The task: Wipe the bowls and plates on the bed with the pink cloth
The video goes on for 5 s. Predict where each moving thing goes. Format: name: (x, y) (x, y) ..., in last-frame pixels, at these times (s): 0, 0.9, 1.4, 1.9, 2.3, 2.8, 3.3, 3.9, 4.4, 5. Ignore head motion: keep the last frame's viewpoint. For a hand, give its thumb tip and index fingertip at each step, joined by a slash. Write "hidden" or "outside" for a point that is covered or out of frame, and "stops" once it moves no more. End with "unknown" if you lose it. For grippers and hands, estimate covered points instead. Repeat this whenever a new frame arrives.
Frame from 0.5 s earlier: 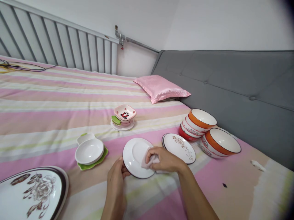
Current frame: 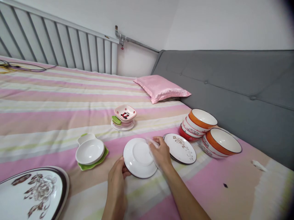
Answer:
pale pink cloth: (154, 150) (145, 150) (148, 159) (134, 169) (131, 151) (127, 156) (134, 153) (146, 152) (135, 159) (134, 154)
right hand: (151, 142)/(153, 138) (143, 152)/(146, 140) (140, 164)/(147, 153) (128, 181)/(129, 164) (130, 170)/(127, 151) (123, 166)/(121, 153) (134, 152)/(131, 143) (147, 152)/(151, 143) (135, 173)/(138, 155) (138, 152)/(137, 143)

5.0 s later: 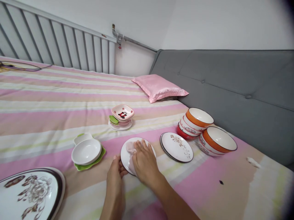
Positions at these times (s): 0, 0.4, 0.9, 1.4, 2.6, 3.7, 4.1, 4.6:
pale pink cloth: (131, 154) (145, 146) (140, 143) (127, 148) (141, 150) (149, 179) (153, 140) (141, 145)
small white plate with brown flowers and dark rim: (138, 157) (138, 157) (138, 157) (138, 157) (142, 155) (142, 151) (145, 146) (145, 154)
left hand: (118, 154)/(127, 153) (118, 153)/(126, 154) (117, 154)/(125, 153) (118, 154)/(126, 154) (137, 157)/(131, 149) (143, 161)/(133, 148) (140, 161)/(133, 148) (144, 166)/(148, 155)
right hand: (136, 152)/(134, 142) (147, 142)/(147, 132) (135, 150)/(137, 139) (125, 162)/(122, 154) (141, 141)/(136, 135) (147, 154)/(149, 160) (157, 137)/(156, 138) (140, 147)/(140, 151)

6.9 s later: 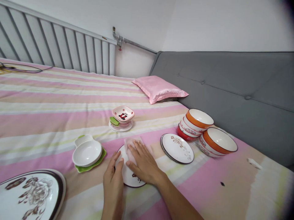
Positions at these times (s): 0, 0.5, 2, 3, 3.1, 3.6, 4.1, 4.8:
pale pink cloth: (132, 147) (129, 172) (122, 153) (144, 148) (147, 148) (156, 147) (151, 145) (160, 144)
small white plate with brown flowers and dark rim: (134, 164) (135, 164) (136, 164) (146, 168) (147, 168) (149, 164) (149, 167) (152, 162)
left hand: (123, 157)/(121, 151) (120, 157)/(119, 150) (121, 158)/(121, 156) (145, 170)/(146, 150) (146, 171)/(148, 150) (146, 172)/(148, 151) (147, 173)/(150, 151) (144, 166)/(147, 165)
right hand: (127, 163)/(129, 145) (127, 189)/(117, 168) (127, 163)/(118, 151) (143, 148)/(139, 145) (145, 146)/(143, 147) (161, 133)/(160, 144) (153, 141)/(149, 147) (163, 136)/(158, 141)

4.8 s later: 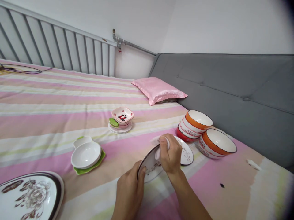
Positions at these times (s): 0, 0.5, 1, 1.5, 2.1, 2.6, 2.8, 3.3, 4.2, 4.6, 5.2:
pale pink cloth: (159, 145) (149, 153) (160, 147) (150, 154) (160, 151) (163, 151) (162, 151) (152, 153) (141, 163) (141, 163) (161, 150)
small white plate with brown flowers and dark rim: (152, 164) (147, 170) (153, 164) (142, 167) (151, 162) (152, 160) (149, 161) (145, 166) (141, 173) (141, 173) (139, 168)
left hand: (143, 168)/(146, 167) (144, 169)/(144, 162) (143, 171)/(144, 179) (140, 168)/(142, 168) (143, 174)/(144, 171) (140, 169)/(142, 163) (138, 168)/(141, 165) (141, 170)/(144, 165) (138, 170)/(140, 177) (141, 170)/(142, 178) (131, 157)/(136, 160)
right hand: (162, 137)/(157, 143) (148, 148)/(146, 154) (164, 134)/(162, 143) (155, 144)/(147, 152) (166, 132)/(161, 141) (174, 134)/(165, 145) (174, 135)/(166, 145) (157, 145)/(150, 151) (138, 160)/(141, 165) (137, 160)/(141, 166) (177, 138)/(160, 142)

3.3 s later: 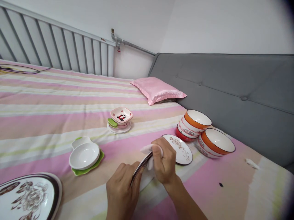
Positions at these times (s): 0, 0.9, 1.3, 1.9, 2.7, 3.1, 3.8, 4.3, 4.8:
pale pink cloth: (150, 153) (139, 164) (139, 164) (159, 150) (137, 147) (127, 157) (142, 161) (127, 153) (139, 200)
small white plate with brown flowers and dark rim: (143, 167) (139, 173) (140, 173) (138, 168) (140, 173) (141, 176) stops
left hand: (140, 170)/(143, 166) (137, 170)/(138, 178) (140, 171)/(141, 178) (129, 157)/(134, 161) (124, 159)/(129, 157) (120, 160)/(121, 156) (123, 160)/(126, 157) (122, 159)/(122, 155) (122, 159)/(123, 156)
right hand: (156, 145)/(149, 152) (136, 160)/(140, 165) (136, 160)/(139, 166) (176, 138)/(158, 142) (131, 157)/(134, 145) (124, 187)/(121, 160) (148, 172)/(139, 167) (131, 167)/(121, 157) (142, 199)/(130, 193)

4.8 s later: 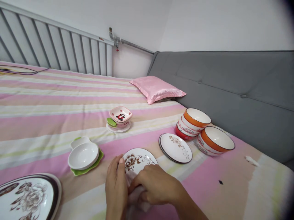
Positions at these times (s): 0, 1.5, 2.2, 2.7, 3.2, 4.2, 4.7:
pale pink cloth: (139, 199) (139, 192) (131, 152) (133, 186) (147, 163) (134, 187) (140, 195)
right hand: (141, 198)/(129, 193) (145, 197)/(132, 195) (135, 160)/(125, 159) (138, 193)/(126, 194) (157, 169)/(146, 167) (136, 188)/(125, 191) (150, 199)/(137, 200)

